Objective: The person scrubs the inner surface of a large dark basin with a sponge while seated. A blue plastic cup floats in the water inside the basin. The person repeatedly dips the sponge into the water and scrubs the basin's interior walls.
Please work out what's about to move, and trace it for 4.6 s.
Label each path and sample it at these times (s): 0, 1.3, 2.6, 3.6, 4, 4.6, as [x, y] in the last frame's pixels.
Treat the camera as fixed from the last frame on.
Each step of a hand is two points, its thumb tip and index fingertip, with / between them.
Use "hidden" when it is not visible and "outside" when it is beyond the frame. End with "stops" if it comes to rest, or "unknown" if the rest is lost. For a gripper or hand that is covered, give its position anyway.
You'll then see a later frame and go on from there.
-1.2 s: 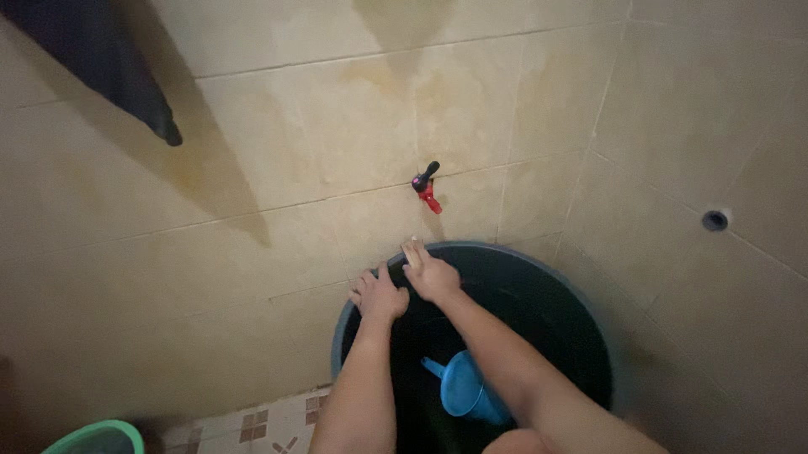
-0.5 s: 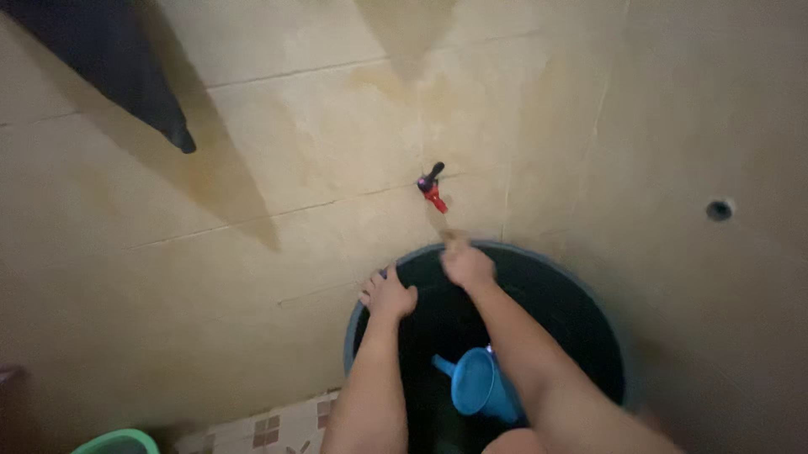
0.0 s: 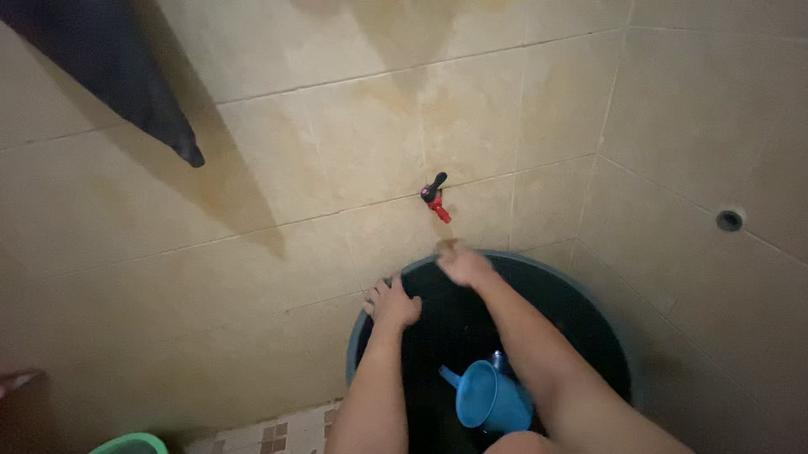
blue plastic water dipper: [489, 397] [489, 397] [501, 360] [496, 316] [541, 227] [589, 207]
wooden scrub brush: [447, 248] [432, 273] [488, 255] [534, 230] [555, 242] [572, 247]
left hand: [418, 301]/[393, 272] [420, 302]/[394, 268] [485, 355]/[465, 369] [465, 332]/[463, 345] [487, 242]/[486, 255] [556, 223]/[550, 243]
right hand: [440, 257]/[444, 244] [430, 291]/[436, 266] [491, 271]/[500, 244] [538, 226]/[546, 218] [566, 232]/[554, 230] [587, 223]/[570, 225]

